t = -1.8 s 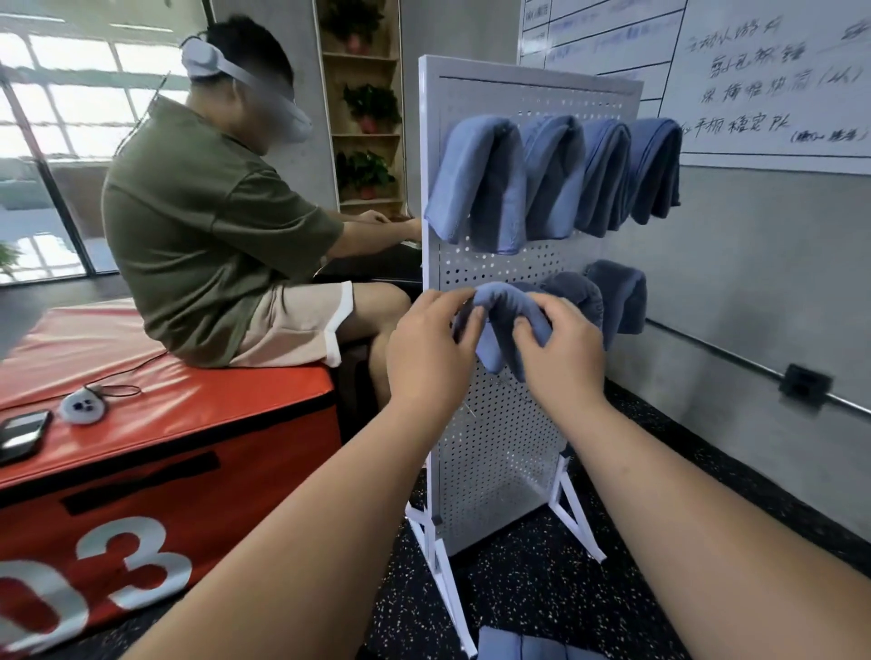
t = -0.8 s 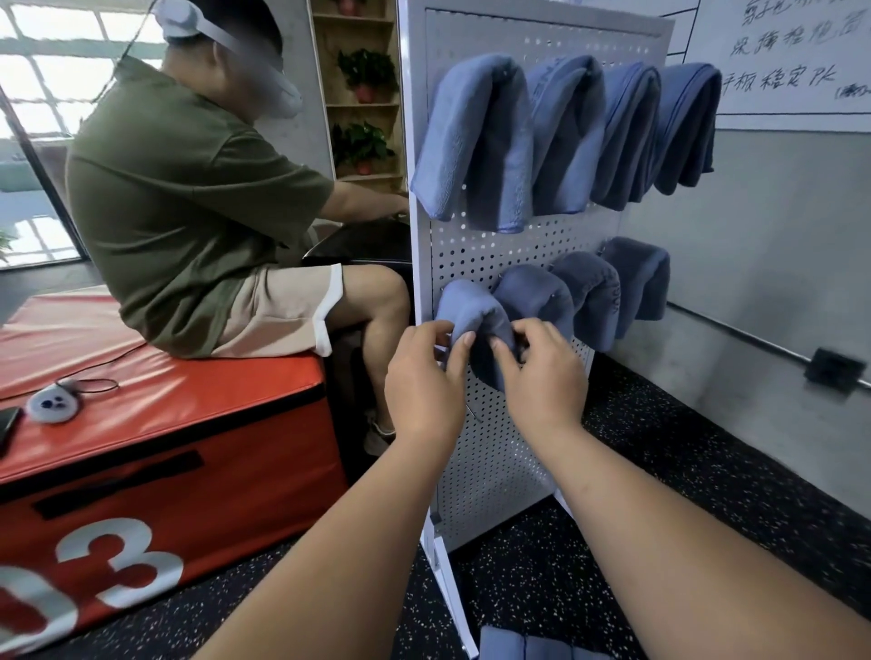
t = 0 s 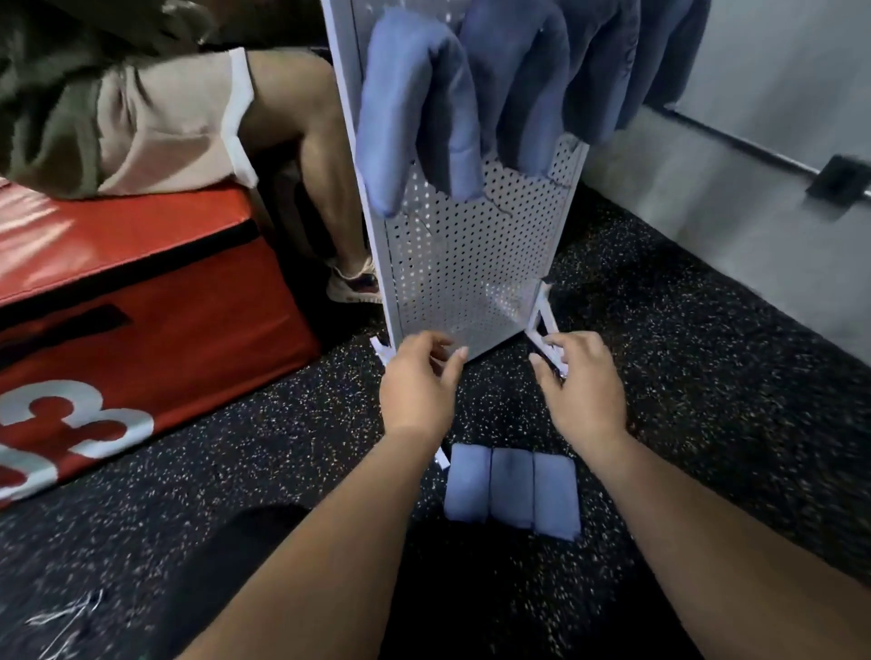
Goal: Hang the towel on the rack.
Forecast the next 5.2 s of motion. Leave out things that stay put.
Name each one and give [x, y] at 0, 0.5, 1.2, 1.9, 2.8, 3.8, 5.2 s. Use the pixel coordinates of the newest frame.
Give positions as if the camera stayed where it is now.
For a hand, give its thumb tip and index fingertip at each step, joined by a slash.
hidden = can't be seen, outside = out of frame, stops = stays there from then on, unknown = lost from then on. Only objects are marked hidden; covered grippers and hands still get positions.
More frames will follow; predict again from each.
folded blue towel: [555, 495] [555, 495] [561, 473] [568, 470] [538, 420] [481, 311] [425, 245]
left hand: [463, 345]/[450, 344] [514, 452]/[507, 442] [532, 496]/[525, 481] [556, 495]/[548, 470] [522, 424]/[514, 398] [449, 319]/[444, 287] [419, 264]/[406, 254]
right hand: [536, 356]/[547, 342] [549, 464]/[554, 443] [555, 478]/[561, 448] [562, 482]/[572, 462] [532, 431]/[538, 394] [510, 317]/[502, 279] [454, 258]/[457, 245]

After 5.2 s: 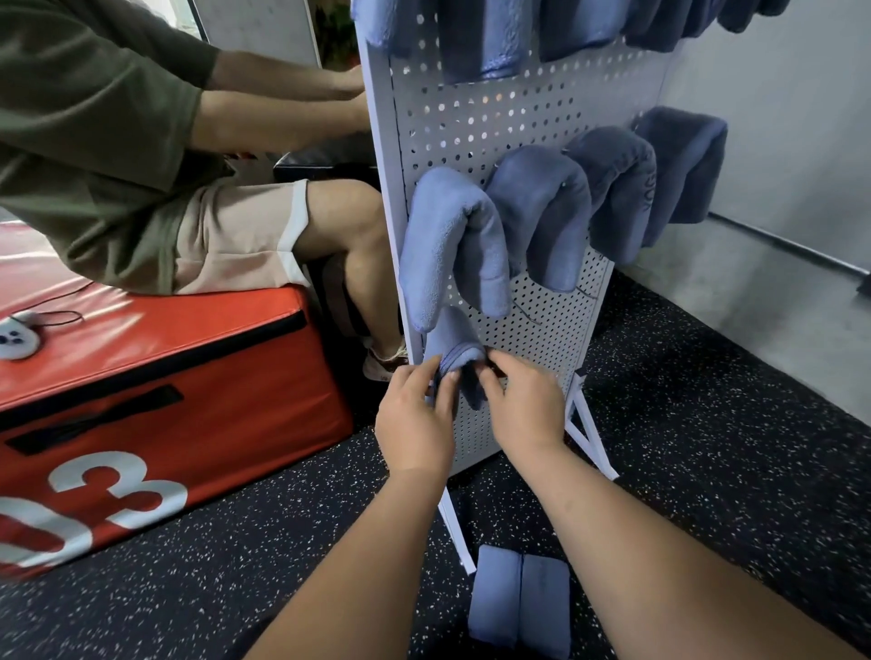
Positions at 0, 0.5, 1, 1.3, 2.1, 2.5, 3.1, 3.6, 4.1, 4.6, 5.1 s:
folded blue towel: [546, 606] [546, 606] [546, 606] [546, 606] [554, 603] [534, 503] [548, 465] [581, 414] [579, 350] [552, 327] [525, 320]
left hand: [450, 370]/[438, 358] [454, 458]/[440, 448] [524, 565]/[514, 545] [522, 587]/[511, 558] [555, 612]/[534, 564] [549, 537]/[520, 486] [544, 473]/[540, 442] [565, 420]/[559, 396] [559, 358]/[547, 334] [531, 329]/[522, 321] [516, 339]/[511, 322]
right hand: [484, 364]/[487, 350] [518, 441]/[526, 420] [550, 570]/[562, 542] [552, 577]/[559, 543] [554, 585]/[562, 565] [536, 503]/[544, 485] [557, 484]/[562, 446] [601, 424]/[602, 389] [606, 356]/[602, 327] [575, 329]/[568, 307] [552, 338]/[542, 317]

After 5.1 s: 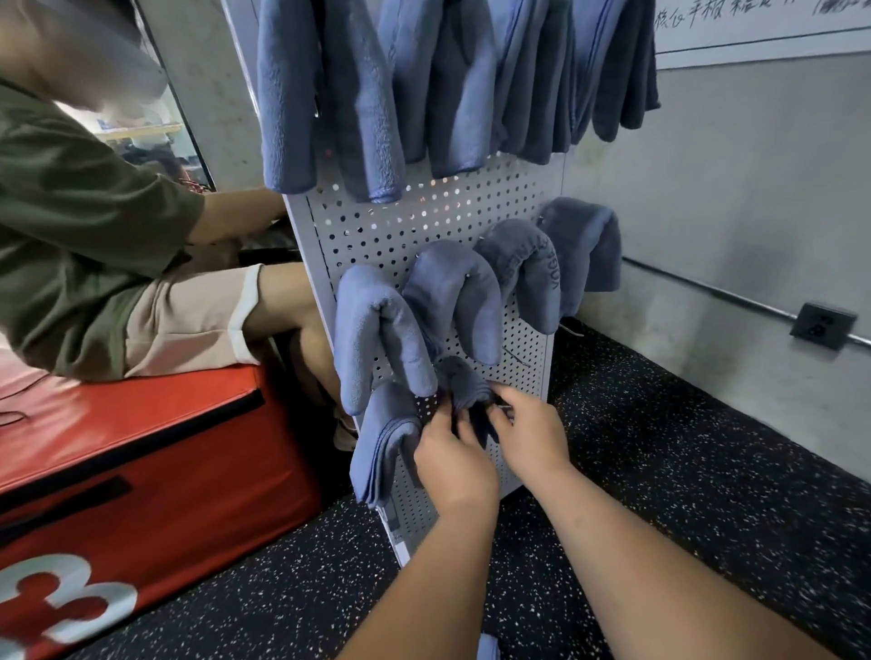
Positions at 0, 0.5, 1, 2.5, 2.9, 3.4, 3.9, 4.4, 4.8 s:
folded blue towel: [465, 389] [463, 411] stops
folded blue towel: [487, 648] [487, 648] [487, 648] outside [497, 623] [494, 578] [502, 572] [542, 507] [571, 404]
left hand: [454, 411]/[451, 393] [468, 470]/[445, 456] [485, 608]/[473, 586] outside/[471, 658] outside/[492, 623] [504, 609]/[485, 567] [488, 562]/[489, 552] [516, 500]/[524, 493] [539, 407]/[531, 391]
right hand: [492, 406]/[482, 386] [503, 449]/[512, 417] [509, 612]/[517, 574] outside/[501, 658] [498, 627]/[511, 604] [505, 606]/[505, 555] [497, 573]/[511, 527] [562, 502]/[566, 476] [596, 408]/[589, 386]

